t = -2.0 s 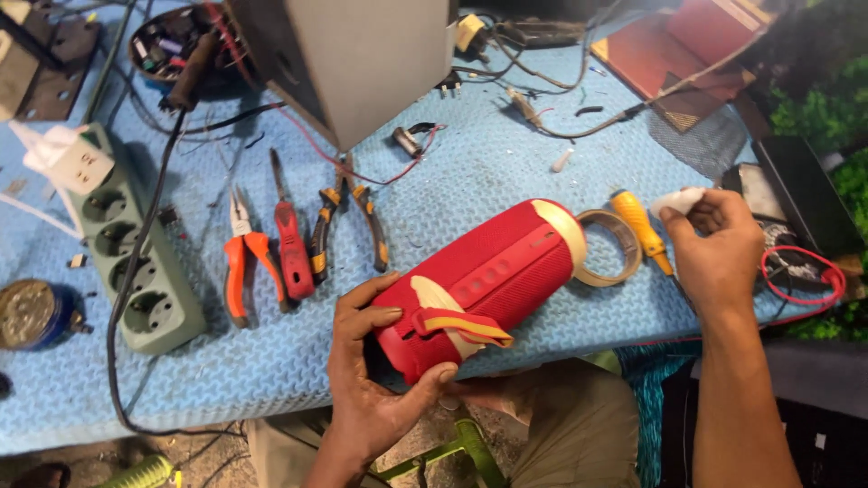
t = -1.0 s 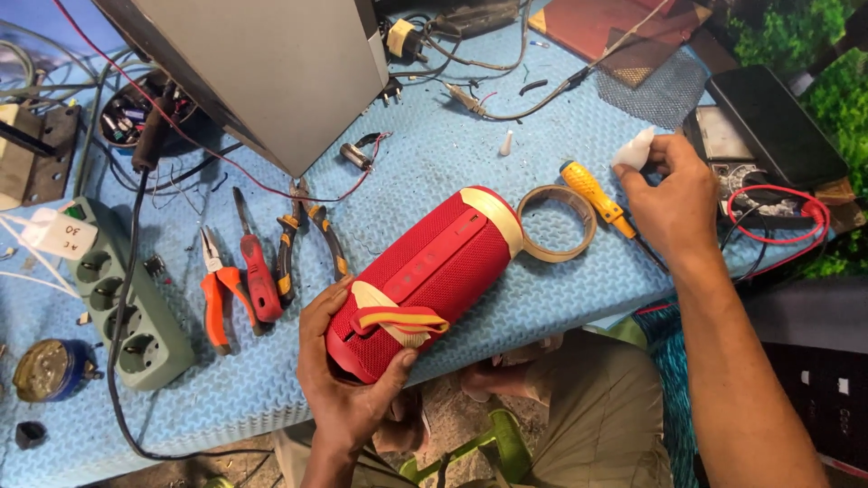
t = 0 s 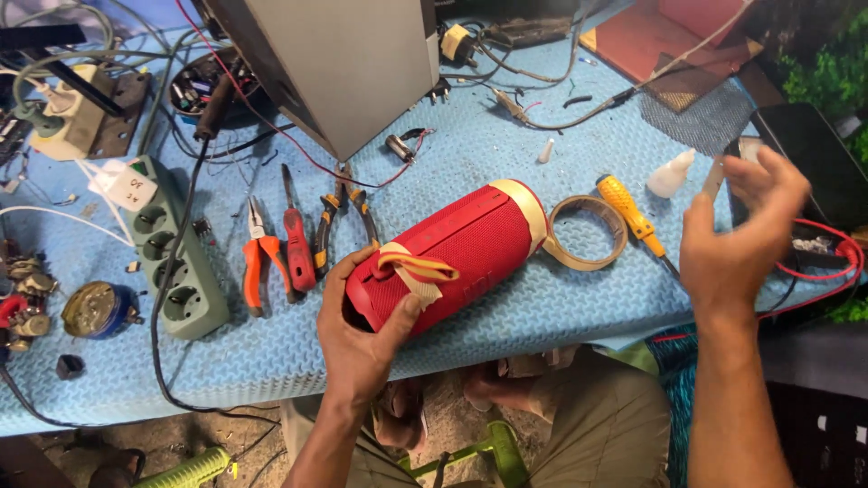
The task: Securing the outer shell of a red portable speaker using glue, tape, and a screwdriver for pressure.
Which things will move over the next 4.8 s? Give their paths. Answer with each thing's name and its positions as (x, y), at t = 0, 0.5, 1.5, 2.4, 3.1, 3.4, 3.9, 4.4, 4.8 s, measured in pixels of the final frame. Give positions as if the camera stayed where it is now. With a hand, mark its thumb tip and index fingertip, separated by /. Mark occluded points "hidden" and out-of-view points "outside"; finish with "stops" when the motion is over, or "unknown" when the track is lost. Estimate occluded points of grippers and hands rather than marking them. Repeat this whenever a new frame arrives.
red portable speaker: (446, 255) (428, 286) (447, 254) (402, 253) (388, 267) (378, 274) (372, 276) (381, 276) (382, 282)
yellow screwdriver: (632, 217) (632, 217) (632, 217) (634, 215) (853, 302) (798, 418) (700, 397) (690, 408) (666, 421)
left hand: (416, 297)/(373, 252) (392, 288)/(362, 244) (413, 325)/(340, 194) (381, 304)/(303, 174) (434, 331)/(343, 207) (428, 326)/(345, 211) (433, 330)/(343, 218) (436, 326)/(359, 224) (433, 332)/(357, 230)
right hand: (711, 187)/(761, 154) (471, 333)/(518, 234) (493, 312)/(551, 204) (662, 263)/(668, 239) (715, 330)/(734, 296) (608, 375)/(648, 374) (506, 337)/(558, 341) (501, 343)/(551, 348) (480, 359)/(532, 371)

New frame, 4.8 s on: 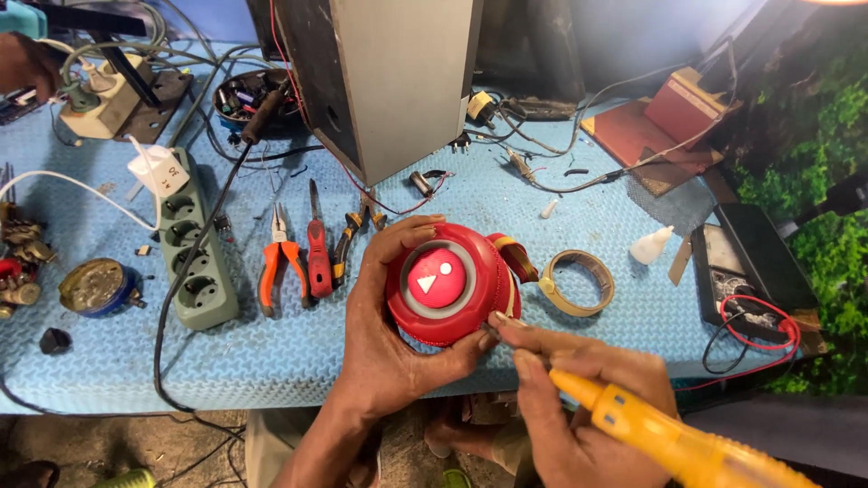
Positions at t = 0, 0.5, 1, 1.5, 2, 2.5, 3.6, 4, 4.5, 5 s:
red portable speaker: (450, 283) (440, 282) (440, 285) (416, 303) (383, 343) (442, 292) (457, 294) (468, 296) (459, 287) (462, 291)
yellow screwdriver: (660, 436) (662, 411) (645, 420) (729, 426) (667, 297) (633, 273) (627, 274) (631, 275) stops
left hand: (488, 331)/(435, 238) (480, 330)/(419, 233) (479, 333)/(416, 239) (420, 351)/(354, 229) (360, 404)/(308, 310) (428, 341)/(373, 275) (432, 353)/(393, 290) (438, 358)/(404, 295) (429, 342)/(389, 281) (429, 353)/(394, 282)
right hand: (526, 358)/(575, 368) (533, 345)/(581, 355) (527, 351)/(576, 356) (594, 363)/(626, 367) (675, 335)/(683, 300) (649, 300)/(656, 273) (647, 302)/(650, 277) (649, 301)/(652, 277) stops

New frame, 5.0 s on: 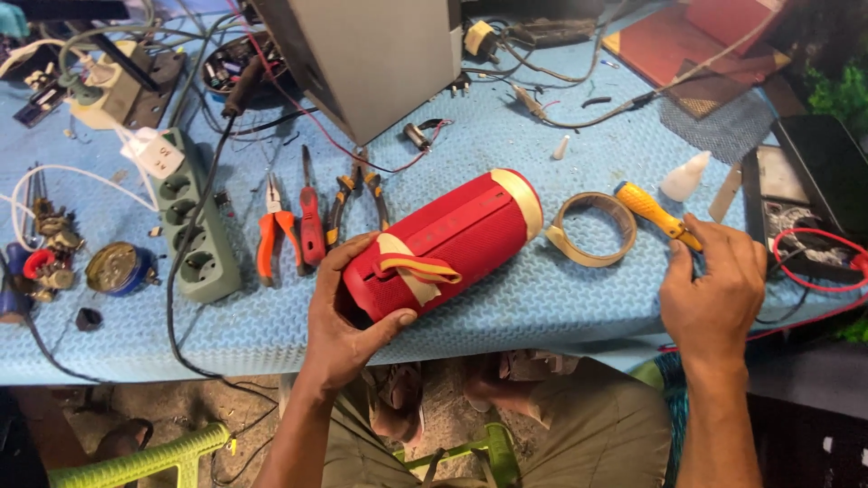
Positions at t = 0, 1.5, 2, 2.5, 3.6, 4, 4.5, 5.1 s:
red portable speaker: (443, 245) (442, 241) (444, 237) (445, 240) (463, 223) stops
roll of masking tape: (594, 229) (594, 229) (594, 229) (594, 229) (605, 248) (601, 250) (599, 254) (578, 303)
left hand: (410, 312)/(369, 241) (408, 305)/(370, 237) (414, 302)/(370, 234) (425, 312)/(369, 231) (451, 284)/(393, 213) (451, 289)/(394, 216) (455, 295)/(390, 209) (487, 363)/(475, 344)
right hand: (682, 245)/(688, 216) (755, 282)/(770, 256) unknown

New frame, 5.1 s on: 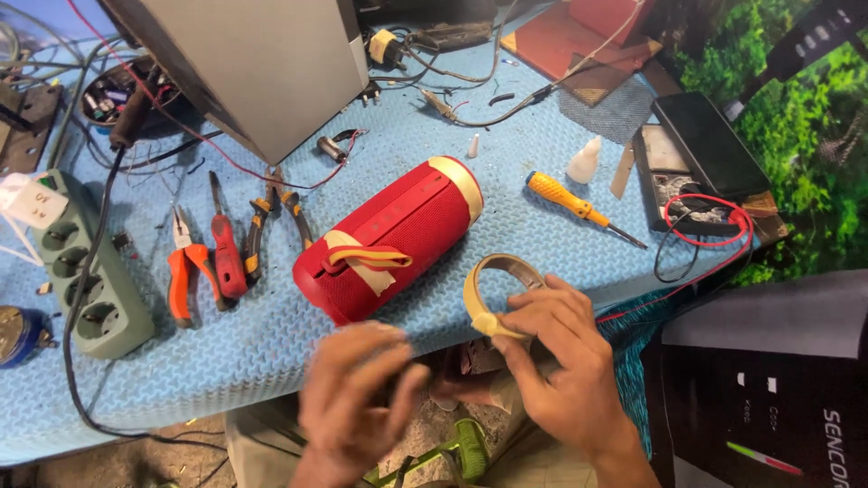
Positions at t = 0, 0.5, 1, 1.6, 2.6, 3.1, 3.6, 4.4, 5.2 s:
roll of masking tape: (505, 294) (486, 326) (482, 341) (472, 364) (614, 75) (612, 92) stops
left hand: (420, 369)/(405, 353) (456, 360)/(450, 359) (452, 377)/(447, 379) (459, 413)/(431, 367) unknown
right hand: (498, 336)/(501, 330) (481, 367)/(481, 362) (480, 393)/(487, 392) (481, 427)/(492, 410) (624, 91)/(610, 73) (674, 56)/(664, 36) unknown

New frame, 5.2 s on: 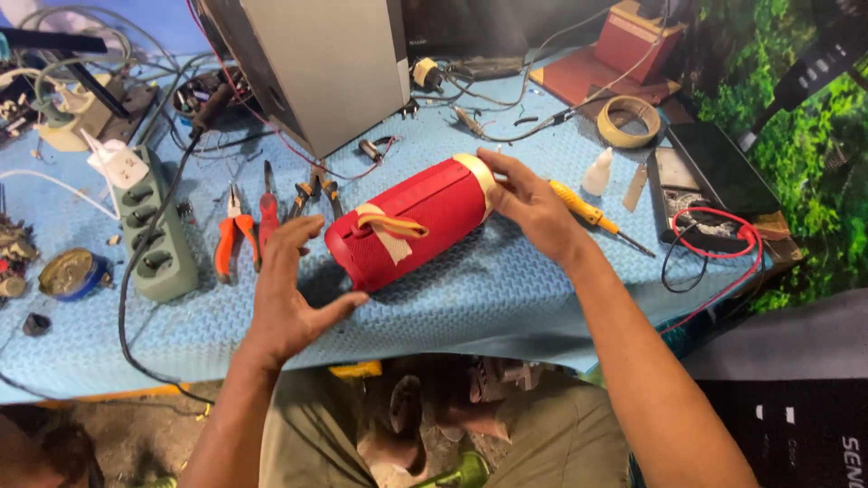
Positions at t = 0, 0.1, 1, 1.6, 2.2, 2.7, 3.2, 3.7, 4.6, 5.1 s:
left hand: (366, 295)/(318, 221) (373, 301)/(325, 219) (373, 284)/(334, 202) (373, 290)/(335, 205) (309, 310)/(322, 305) (348, 336)/(334, 296) (360, 286)/(295, 214) (376, 264)/(335, 212) stops
right hand: (486, 192)/(480, 152) (480, 198)/(476, 150) (485, 193)/(476, 134) (482, 168)/(466, 148) stops

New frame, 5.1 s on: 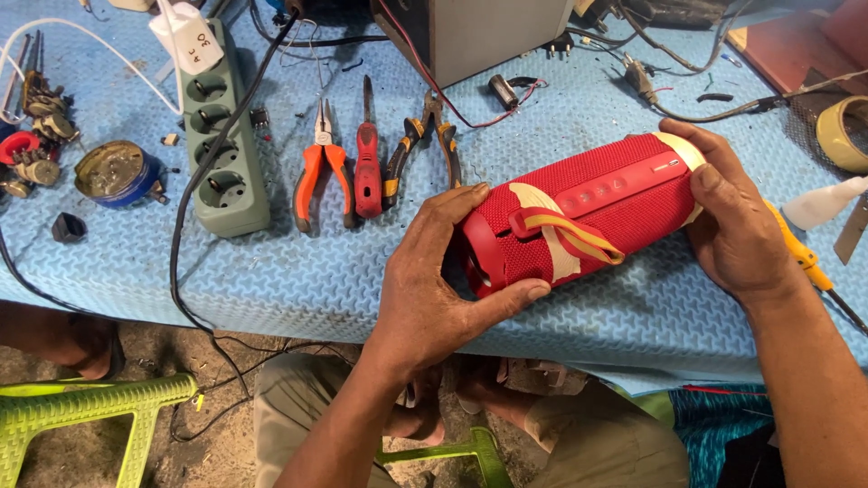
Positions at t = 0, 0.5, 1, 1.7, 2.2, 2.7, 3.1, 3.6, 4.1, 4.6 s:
left hand: (539, 290)/(488, 193) (536, 310)/(480, 185) (522, 310)/(472, 186) (520, 310)/(472, 187) (520, 310)/(471, 186) (516, 310)/(461, 181) (526, 296)/(442, 179) (537, 298)/(462, 202) (543, 295)/(468, 203) (532, 297)/(462, 204)
right hand: (701, 168)/(666, 127) (702, 165)/(666, 126) (706, 163)/(669, 125) (705, 164)/(669, 126) (705, 163)/(668, 125) (708, 162)/(669, 125) (715, 146)/(670, 121) stops

